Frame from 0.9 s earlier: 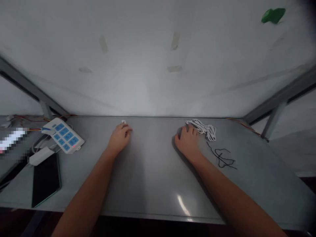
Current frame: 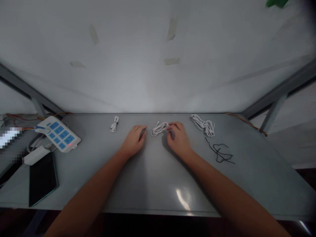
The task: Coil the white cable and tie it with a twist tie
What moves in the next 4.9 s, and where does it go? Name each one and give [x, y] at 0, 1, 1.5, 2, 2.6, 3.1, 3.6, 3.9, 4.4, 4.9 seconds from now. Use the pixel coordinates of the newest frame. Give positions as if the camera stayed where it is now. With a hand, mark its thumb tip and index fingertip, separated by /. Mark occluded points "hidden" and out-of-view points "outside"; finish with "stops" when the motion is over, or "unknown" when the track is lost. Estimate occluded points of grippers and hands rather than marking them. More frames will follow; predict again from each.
white cable: [159, 129] [160, 135] [160, 137] [157, 135] [155, 136] [157, 130] [164, 133] [160, 126] [156, 130] [156, 128]
left hand: [146, 133]/[148, 128] [153, 142]/[158, 142] [151, 139]/[152, 139] [146, 137]/[147, 138] [139, 129]/[139, 131] [109, 119]/[112, 122] [76, 116]/[87, 117] [133, 124]/[136, 125] [150, 137]/[151, 136] [150, 137]/[153, 138]
right hand: [170, 133]/[165, 130] [163, 136]/[159, 131] [168, 136]/[163, 133] [168, 134]/[166, 133] [170, 134]/[169, 133] [218, 116]/[218, 120] [268, 115]/[270, 124] [189, 116]/[190, 120] [161, 138]/[159, 135] [165, 136]/[163, 134]

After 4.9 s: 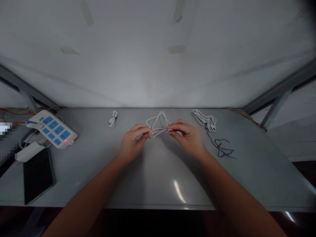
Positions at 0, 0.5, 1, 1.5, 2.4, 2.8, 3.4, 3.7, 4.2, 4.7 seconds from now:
white cable: [158, 123] [160, 122] [164, 120] [164, 117] [158, 122] [138, 131] [134, 136] [144, 136] [136, 126] [138, 133]
left hand: [151, 132]/[154, 133] [137, 122]/[138, 122] [145, 129]/[143, 126] [148, 133]/[148, 133] [137, 123]/[136, 120] [128, 117]/[128, 119] [133, 117]/[129, 121] [147, 129]/[143, 133] [136, 117]/[142, 119] [142, 121]/[142, 137]
right hand: [167, 131]/[165, 129] [191, 113]/[192, 115] [203, 110]/[204, 115] [198, 109]/[199, 115] [186, 114]/[190, 118] [167, 133]/[170, 136] [176, 142]/[180, 139] [192, 117]/[199, 117] [183, 115]/[183, 114] [172, 127]/[173, 124]

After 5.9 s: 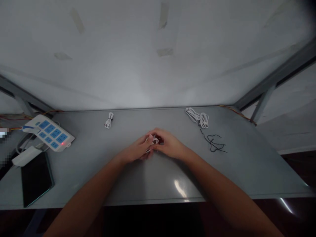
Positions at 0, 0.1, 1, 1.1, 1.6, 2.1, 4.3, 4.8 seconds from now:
white cable: [153, 142] [149, 146] [157, 132] [157, 131] [158, 135] [158, 136] hidden [154, 132]
black twist tie: hidden hidden hidden hidden hidden hidden [154, 136] [145, 131]
left hand: [153, 134]/[156, 146] [148, 129]/[155, 148] [147, 130]/[149, 130] [148, 131]/[150, 130] [153, 134]/[155, 135] [156, 141]/[156, 143] unknown
right hand: [150, 147]/[147, 138] [150, 146]/[147, 140] [159, 134]/[161, 120] [159, 133]/[160, 121] [158, 137]/[159, 134] [166, 139]/[165, 131] [155, 130]/[154, 135] [152, 137]/[155, 138]

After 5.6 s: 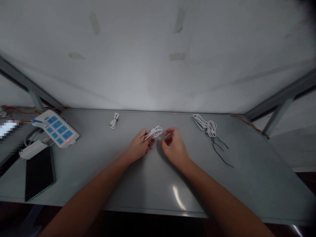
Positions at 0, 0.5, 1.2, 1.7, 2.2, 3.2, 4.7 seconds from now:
white cable: [155, 132] [154, 134] [153, 137] [153, 136] [153, 135] [154, 140] [158, 141]
black twist tie: [145, 136] [144, 136] [152, 139] [155, 141] [155, 133] [156, 139] [159, 137]
left hand: [154, 135]/[151, 138] [154, 137]/[151, 137] [156, 138]/[149, 136] [157, 138]/[152, 134] [154, 135]/[154, 135] [156, 136]/[159, 136] [158, 137]/[160, 140]
right hand: [162, 141]/[164, 133] [154, 147]/[153, 147] [156, 146]/[155, 149] [158, 143]/[161, 147] [159, 141]/[156, 143] [161, 141]/[158, 143] [163, 137]/[163, 140]

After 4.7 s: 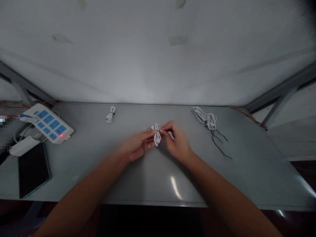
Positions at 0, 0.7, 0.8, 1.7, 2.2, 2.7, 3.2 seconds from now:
white cable: [157, 134] [154, 136] [156, 138] [155, 133] [158, 127] [155, 133] [156, 121]
black twist tie: [159, 130] [159, 132] [160, 131] [159, 132] [156, 133] [159, 130] [160, 117]
left hand: [157, 130]/[159, 133] [158, 136]/[158, 132] [157, 135]/[159, 134] [157, 134]/[154, 132] [159, 135]/[153, 124] [152, 131]/[154, 133] [148, 125]/[147, 118]
right hand: [163, 131]/[163, 133] [160, 129]/[165, 131] [161, 129]/[165, 131] [160, 131]/[164, 132] [161, 132]/[163, 133] [161, 129]/[165, 129] [168, 124]/[166, 117]

